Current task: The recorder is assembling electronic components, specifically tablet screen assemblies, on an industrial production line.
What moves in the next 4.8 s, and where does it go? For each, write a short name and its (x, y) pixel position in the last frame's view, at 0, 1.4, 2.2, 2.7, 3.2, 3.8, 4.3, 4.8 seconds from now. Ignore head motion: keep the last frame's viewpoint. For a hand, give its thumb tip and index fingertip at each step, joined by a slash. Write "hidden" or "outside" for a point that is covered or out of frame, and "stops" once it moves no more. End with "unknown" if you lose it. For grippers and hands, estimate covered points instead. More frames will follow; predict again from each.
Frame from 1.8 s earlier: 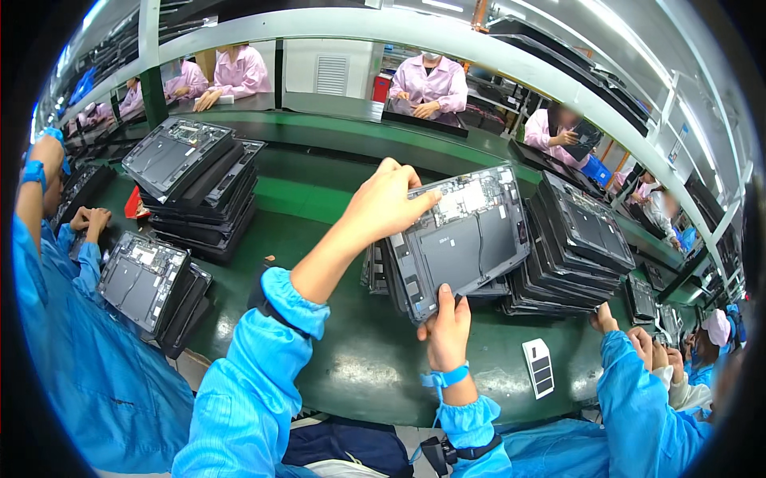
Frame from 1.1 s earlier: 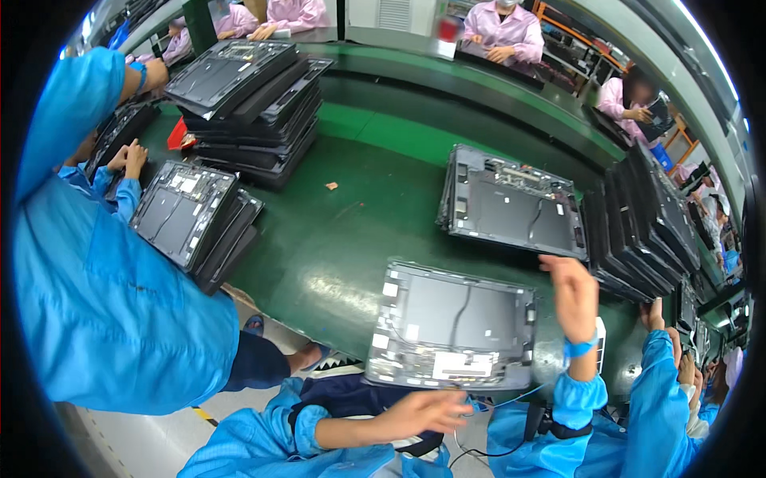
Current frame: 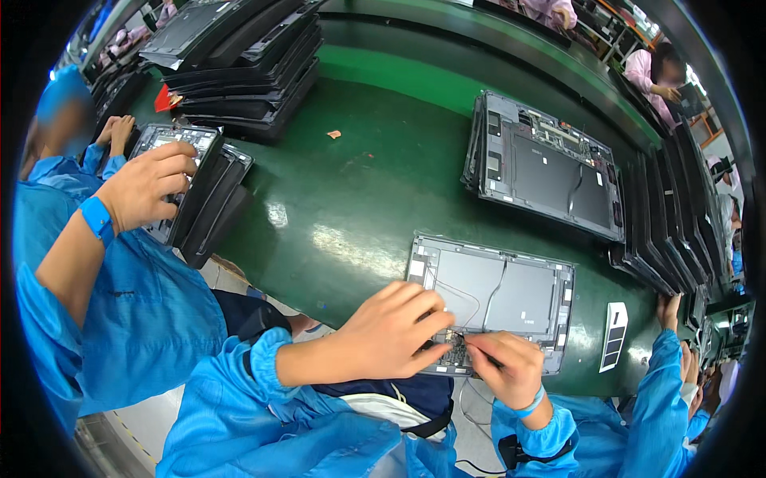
black pointed hand tool: (488, 357) (496, 328) (494, 337) (490, 355) (490, 345) (454, 292) (463, 290) (466, 287)
left hand: (442, 339)/(447, 325) (438, 326)/(438, 311) (404, 333)/(415, 322) (400, 333)/(412, 325) (404, 331)/(417, 324) (413, 284)/(422, 272) (418, 279)/(431, 266) (410, 284)/(427, 271)
right hand: (471, 349)/(471, 338) (476, 330)/(477, 326) (476, 336)/(476, 330) (470, 349)/(473, 337) (475, 343)/(474, 332) (449, 293)/(457, 276) (467, 292)/(464, 283) (462, 292)/(469, 280)

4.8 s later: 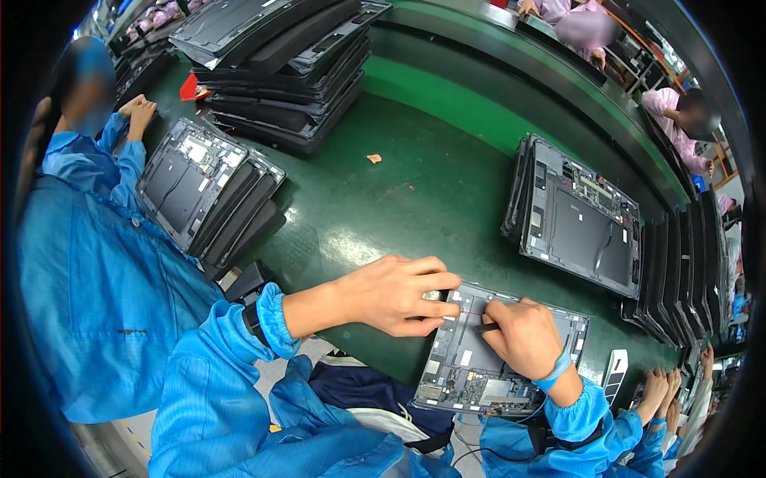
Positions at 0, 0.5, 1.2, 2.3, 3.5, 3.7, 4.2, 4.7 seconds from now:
black pointed hand tool: (487, 327) (492, 320) (500, 308) (509, 303) (507, 313) (513, 319) (504, 331) (500, 361)
left hand: (436, 320)/(455, 311) (441, 313)/(462, 309) (441, 315)/(457, 311) (443, 308)/(461, 308) (441, 316)/(460, 311) (443, 317)/(462, 311) (450, 336)/(469, 312) (451, 342)/(475, 325)
right hand: (483, 332)/(492, 321) (490, 330)/(491, 322) (487, 313)/(483, 305) (497, 301)/(493, 299) (487, 315)/(485, 310) (492, 319)/(490, 313) (489, 323)/(491, 317) (481, 350)/(482, 348)

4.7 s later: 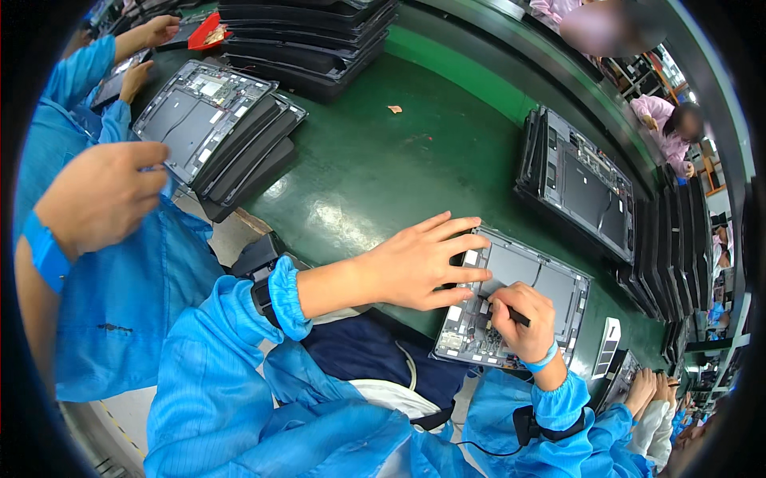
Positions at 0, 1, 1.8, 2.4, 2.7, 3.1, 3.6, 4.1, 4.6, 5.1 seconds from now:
gray tablet assembly with circuit board: (513, 301) (512, 303) (512, 303) (512, 303) (512, 303) (512, 303) (512, 303) (497, 332) (240, 129) (194, 119)
black pointed hand tool: (512, 313) (518, 317) (505, 334) (514, 338) (522, 341) (526, 349) (525, 345) hidden hidden hidden
left hand: (463, 294)/(488, 277) (451, 316)/(474, 299) (447, 315)/(474, 303) (444, 335)/(470, 324) (438, 333)/(471, 325) (438, 335)/(467, 325) (438, 330)/(455, 318) (478, 327)/(448, 307) (208, 191)/(208, 179) (541, 151)/(541, 115)
right hand: (492, 304)/(495, 300) (497, 307)/(493, 309) (484, 329)/(485, 321) (492, 334)/(495, 326) (501, 331)/(502, 327) (508, 340)/(509, 330) (503, 339)/(505, 331) (558, 384)/(545, 365) (579, 298)/(573, 282) (585, 229)/(557, 239)

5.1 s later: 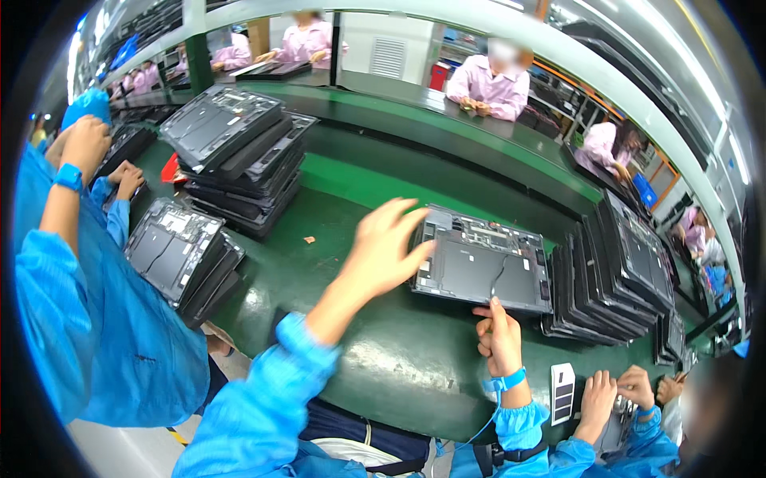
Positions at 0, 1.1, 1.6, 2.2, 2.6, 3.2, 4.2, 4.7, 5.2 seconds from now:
gray tablet assembly with circuit board: (482, 259) (395, 381) (417, 383) stops
black pointed hand tool: hidden hidden (455, 400) (431, 421) (428, 420) (423, 419) (426, 417) (413, 408) (430, 418)
left hand: (424, 247)/(420, 215) (376, 432)/(391, 423) (358, 410)/(369, 397) (391, 382)/(392, 375) (375, 408)/(377, 399) (377, 398)/(377, 387) (338, 411)/(350, 398) (342, 401)/(354, 394) (347, 396)/(356, 390)
right hand: (497, 299)/(476, 315) (547, 337)/(525, 329) (454, 403)/(445, 395) (413, 419)/(411, 410) (402, 423)/(400, 410) (403, 415)/(407, 407) (407, 413)/(409, 407) (469, 289)/(444, 270) (448, 241)/(448, 238)

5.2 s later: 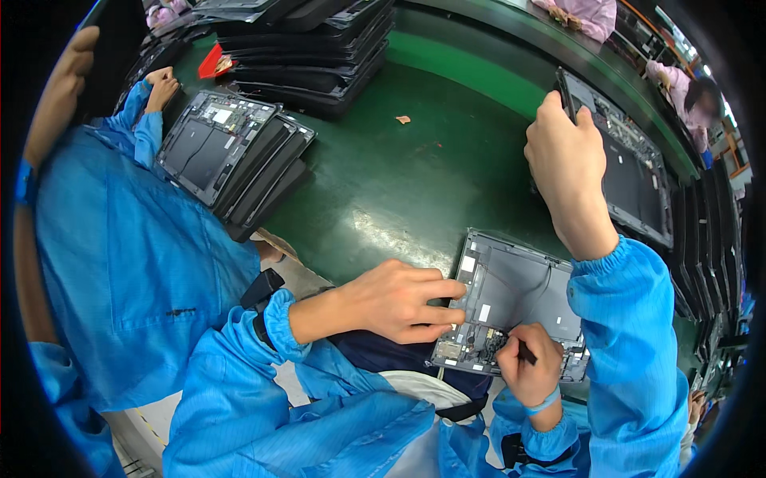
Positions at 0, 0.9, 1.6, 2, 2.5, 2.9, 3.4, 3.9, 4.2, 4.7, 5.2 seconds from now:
black pointed hand tool: (522, 350) (505, 295) (518, 263) (516, 266) (521, 274) (513, 335) (513, 327) (517, 330) (510, 340) (514, 347) (528, 350)
left hand: (444, 323)/(458, 316) (452, 271)/(473, 265) (460, 269)/(473, 267) (458, 271)/(472, 269) (458, 271)/(474, 267) (459, 272)/(475, 264) (457, 322)/(481, 305) (457, 323)/(477, 311) (454, 320)/(481, 310) (451, 340)/(475, 324) (447, 338)/(474, 324)
right hand: (569, 145)/(566, 142) (496, 283)/(509, 283) (498, 271)/(492, 262) (495, 273)/(491, 265) (501, 279)/(504, 270) (490, 324)/(495, 317) (489, 319)/(495, 321) (491, 322)/(495, 321) (485, 329)/(491, 325) (488, 342)/(495, 334) (503, 341)/(510, 340)

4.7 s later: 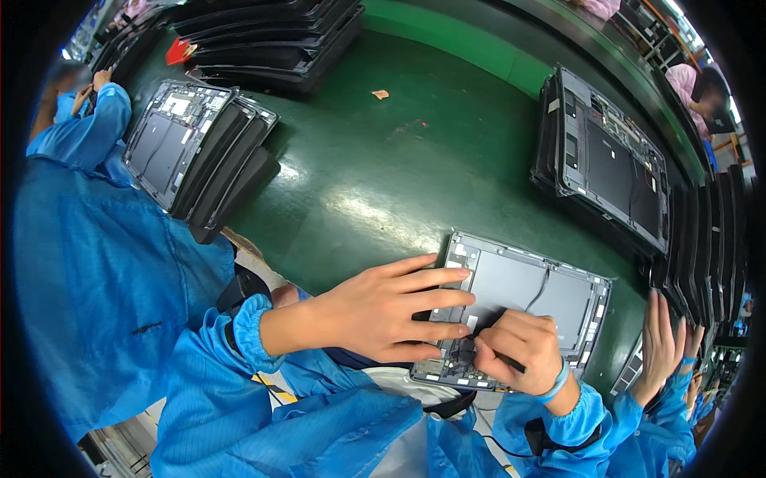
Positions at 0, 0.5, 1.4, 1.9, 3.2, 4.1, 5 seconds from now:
black pointed hand tool: (504, 357) (519, 361) (520, 381) (523, 383) hidden (522, 352) (540, 371)
left hand: (434, 349)/(462, 333) (430, 347)/(461, 332) (427, 344)/(458, 334) (428, 345)/(459, 334) (426, 343)/(459, 332) (426, 339)/(460, 330) (425, 322)/(449, 309)
right hand: (476, 351)/(484, 344) (493, 349)/(500, 349) (498, 356)/(506, 354) (501, 359)/(509, 357) (484, 358)/(496, 355) (499, 342)/(505, 345) (533, 355)/(529, 356)

